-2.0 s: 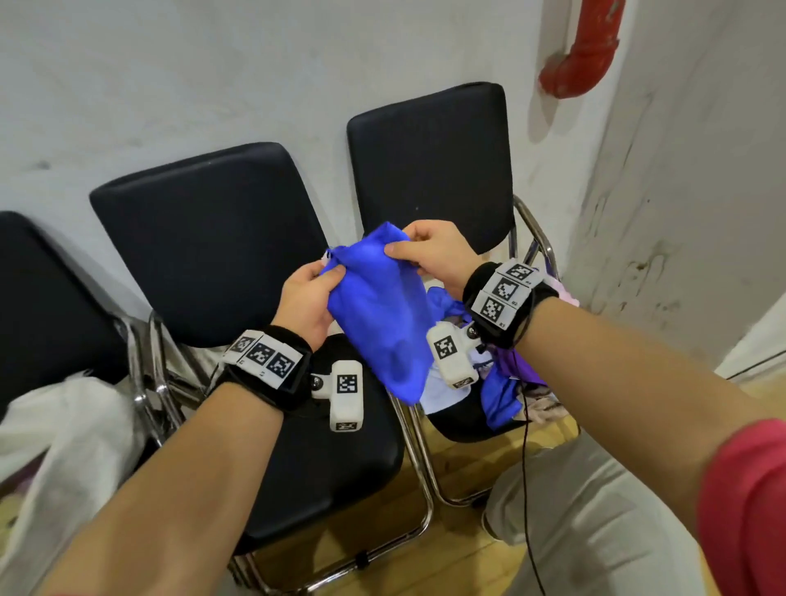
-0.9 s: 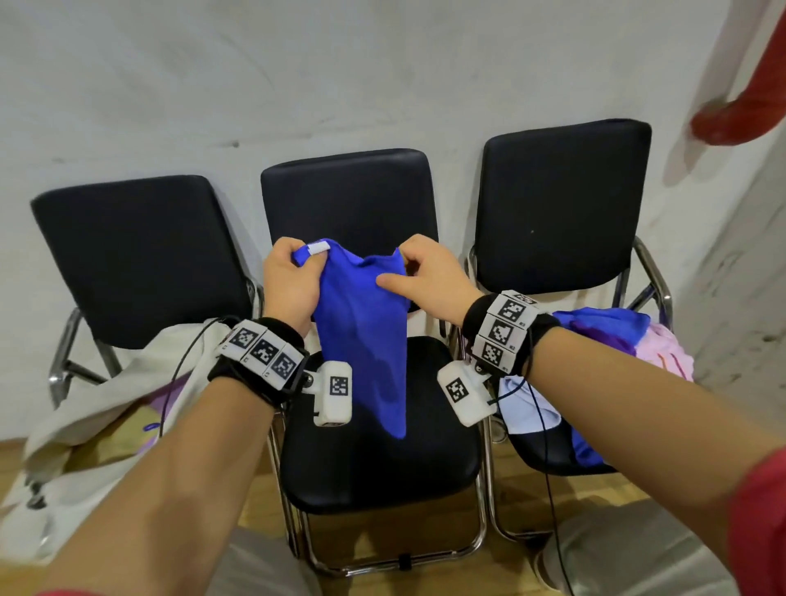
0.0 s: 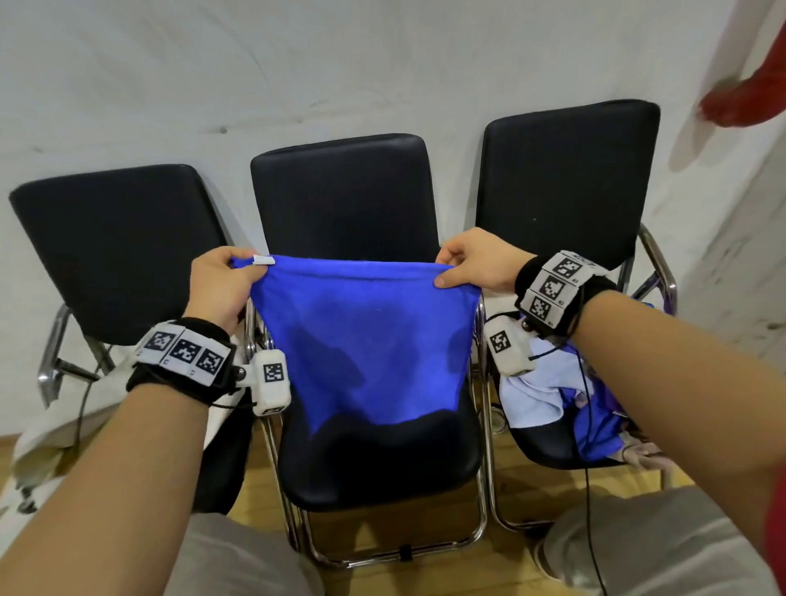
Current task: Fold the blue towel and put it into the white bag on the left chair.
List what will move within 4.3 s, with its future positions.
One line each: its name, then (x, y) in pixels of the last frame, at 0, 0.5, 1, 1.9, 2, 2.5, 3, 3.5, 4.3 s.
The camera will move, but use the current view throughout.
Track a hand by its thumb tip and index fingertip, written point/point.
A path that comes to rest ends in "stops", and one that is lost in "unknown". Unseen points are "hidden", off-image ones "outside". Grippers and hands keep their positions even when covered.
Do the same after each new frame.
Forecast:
blue towel: (366, 338) (367, 327) (353, 282) (388, 450) (387, 451) (388, 444) (390, 439) stops
left hand: (265, 265)/(263, 257) (259, 280)/(260, 277) (254, 252)/(255, 246) (299, 451)/(303, 450) (300, 461)/(302, 459) (300, 446)/(301, 445) (309, 423)/(311, 422) (311, 422)/(304, 422) (327, 420)/(324, 413)
right hand: (435, 281)/(439, 274) (440, 260)/(440, 249) (430, 227)/(428, 224) (471, 411)/(471, 404) (472, 416)/(471, 409) (459, 395)/(462, 395) (445, 379)/(444, 381) (438, 378)/(444, 376) (420, 387)/(414, 379)

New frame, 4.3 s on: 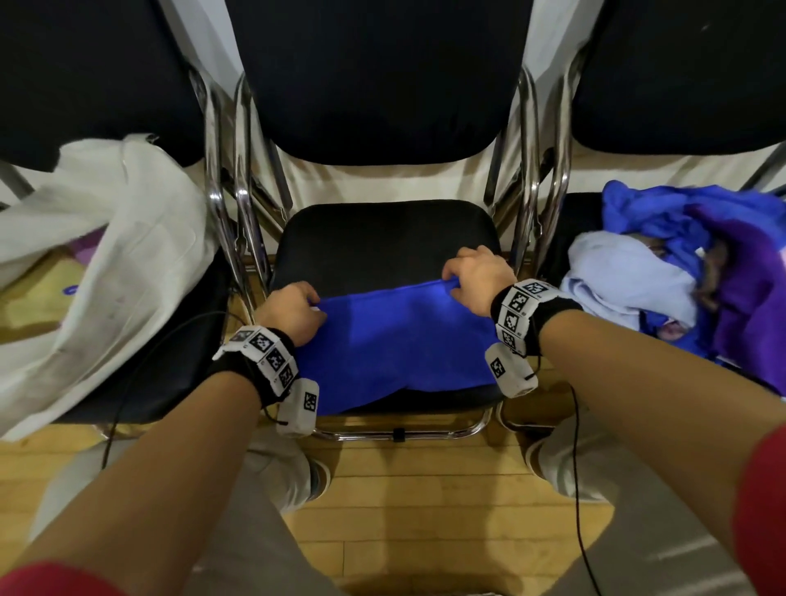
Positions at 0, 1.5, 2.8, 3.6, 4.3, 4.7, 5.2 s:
left hand: (323, 310)/(320, 301) (326, 289)/(328, 293) (327, 404)/(315, 407) (323, 409)/(317, 419) (326, 396)/(310, 399) (303, 385)/(298, 389) (315, 359)/(301, 369)
right hand: (452, 284)/(443, 271) (463, 272)/(460, 273) (502, 367)/(515, 359) (516, 370)/(525, 378) (517, 368)/(522, 362) (522, 375)/(522, 376) (502, 346)/(508, 347)

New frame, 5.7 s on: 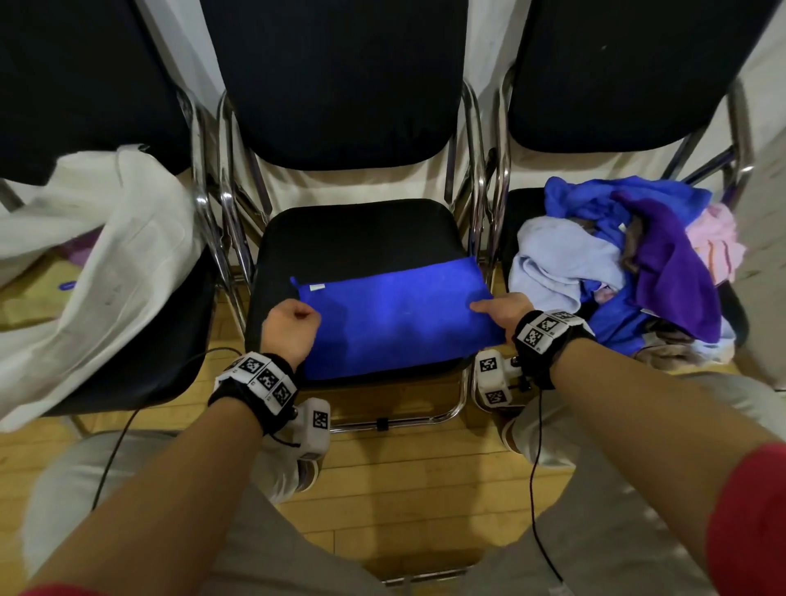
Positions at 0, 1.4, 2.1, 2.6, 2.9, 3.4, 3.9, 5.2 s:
blue towel: (395, 320) (349, 319) (348, 322) (349, 317) (349, 310) (358, 326) (357, 320) (353, 316)
left hand: (315, 313)/(315, 311) (325, 329)/(324, 292) (315, 339)/(329, 321) (356, 379)/(350, 348) (353, 347)/(349, 338) (343, 366)/(342, 355) (328, 319)/(323, 323) (318, 320)/(308, 299)
right hand: (466, 306)/(487, 306) (374, 317)/(367, 311) (375, 344)/(361, 340) (380, 363)/(365, 355) (384, 348)/(374, 337) (395, 340)/(397, 338) (389, 306)/(395, 309) (389, 281)/(389, 273)

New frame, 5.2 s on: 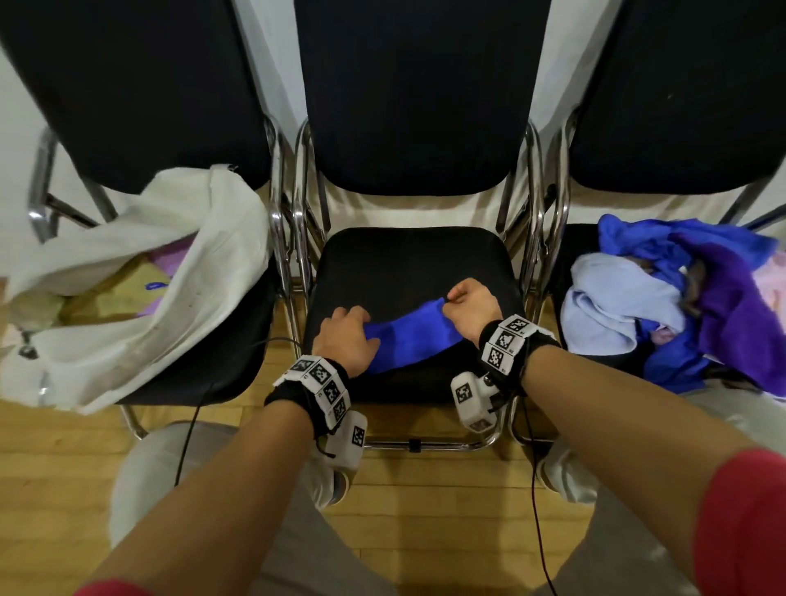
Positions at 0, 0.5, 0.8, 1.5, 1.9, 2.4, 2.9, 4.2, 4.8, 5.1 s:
blue towel: (409, 337) (411, 338) (406, 329) (254, 269) (167, 275) (152, 265) (194, 271) (103, 267) (107, 283) (114, 288)
white cloth bag: (141, 285) (141, 285) (141, 285) (141, 285) (141, 285) (141, 285) (141, 285) (126, 232) (108, 224) (85, 217)
left hand: (376, 338)/(367, 316) (424, 350)/(420, 300) (414, 321)/(419, 302) (216, 194)/(243, 207) (110, 184)/(149, 204) (149, 251)/(164, 240) (115, 241)/(112, 225) outside/(12, 187) outside/(41, 197) (26, 196)/(42, 201)
right hand: (446, 305)/(447, 298) (425, 301)/(413, 288) (414, 281)/(409, 264) (253, 203)/(247, 193) (147, 216)/(145, 205) (149, 216)/(155, 166) (196, 264)/(181, 234) (105, 279)/(110, 250) (87, 310)/(119, 280) (106, 305)/(102, 285)

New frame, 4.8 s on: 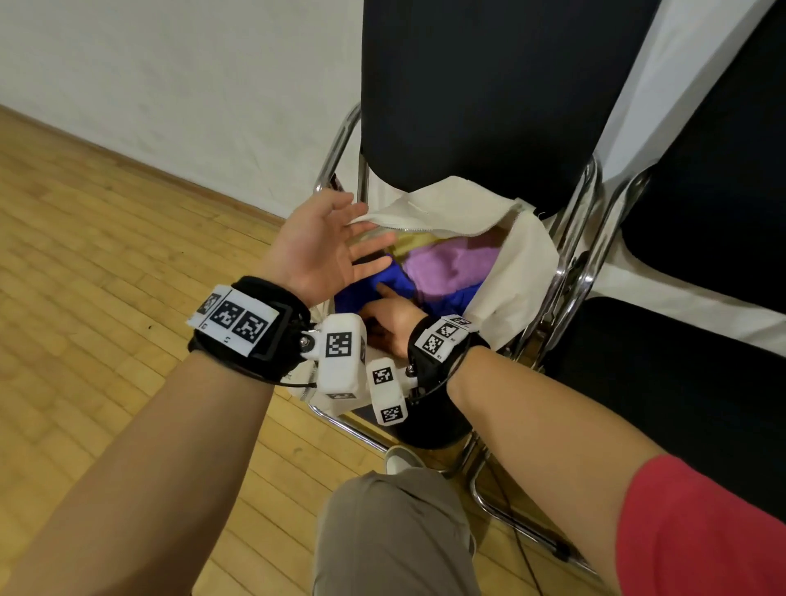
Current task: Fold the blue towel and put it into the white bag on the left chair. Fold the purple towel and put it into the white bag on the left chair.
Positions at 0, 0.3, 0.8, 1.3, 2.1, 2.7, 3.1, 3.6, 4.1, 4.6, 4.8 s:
blue towel: (372, 290) (379, 306) stops
white cloth bag: (440, 268) (439, 270) (372, 290) stops
left hand: (357, 200)/(378, 211) (381, 218)/(386, 221) (398, 238)/(400, 238) (728, 321)/(750, 312) outside outside outside unknown
right hand: (354, 316)/(376, 284) (375, 322)/(373, 296) (451, 282)/(442, 283) outside/(777, 360) outside outside outside unknown

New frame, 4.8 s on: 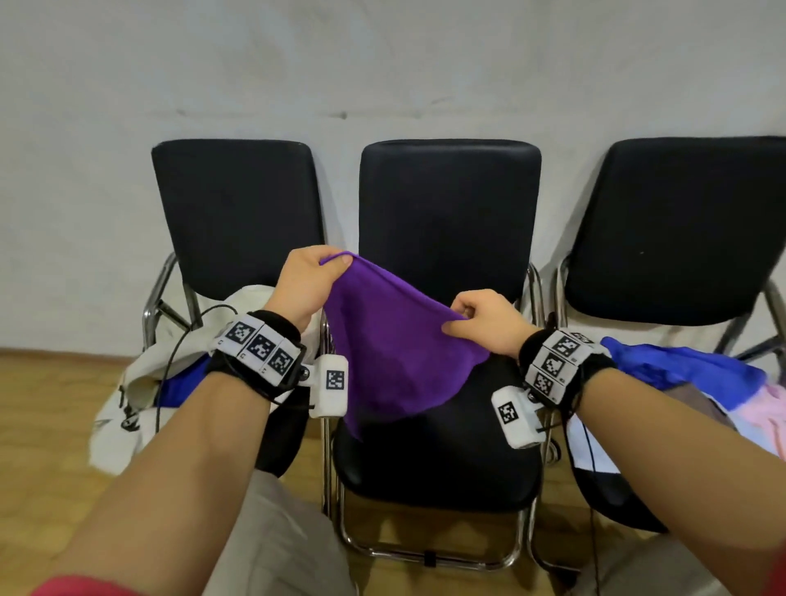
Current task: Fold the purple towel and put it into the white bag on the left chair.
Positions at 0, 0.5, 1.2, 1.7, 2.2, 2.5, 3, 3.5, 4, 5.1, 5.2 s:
purple towel: (395, 344) (426, 354) (448, 333) (451, 317) (447, 438) (443, 439) (444, 430) (443, 427) (440, 426) (440, 418) (440, 418)
left hand: (345, 256)/(357, 258) (357, 273)/(359, 272) (372, 264)/(375, 269) (374, 292)/(380, 296) (368, 432)/(367, 429) (365, 439)/(364, 436) (370, 405)/(372, 408) (373, 388)/(373, 391) (374, 383)/(370, 387) (395, 436)/(401, 431) (388, 439)/(397, 431)
right hand: (444, 328)/(455, 326) (485, 326)/(503, 316) (514, 268)/(518, 267) (520, 303)/(517, 302) (521, 436)/(515, 435) (515, 440)/(511, 438) (510, 397)/(510, 398) (500, 380)/(500, 385) (494, 376)/(496, 381) (456, 451)/(450, 440) (466, 449)/(459, 441)

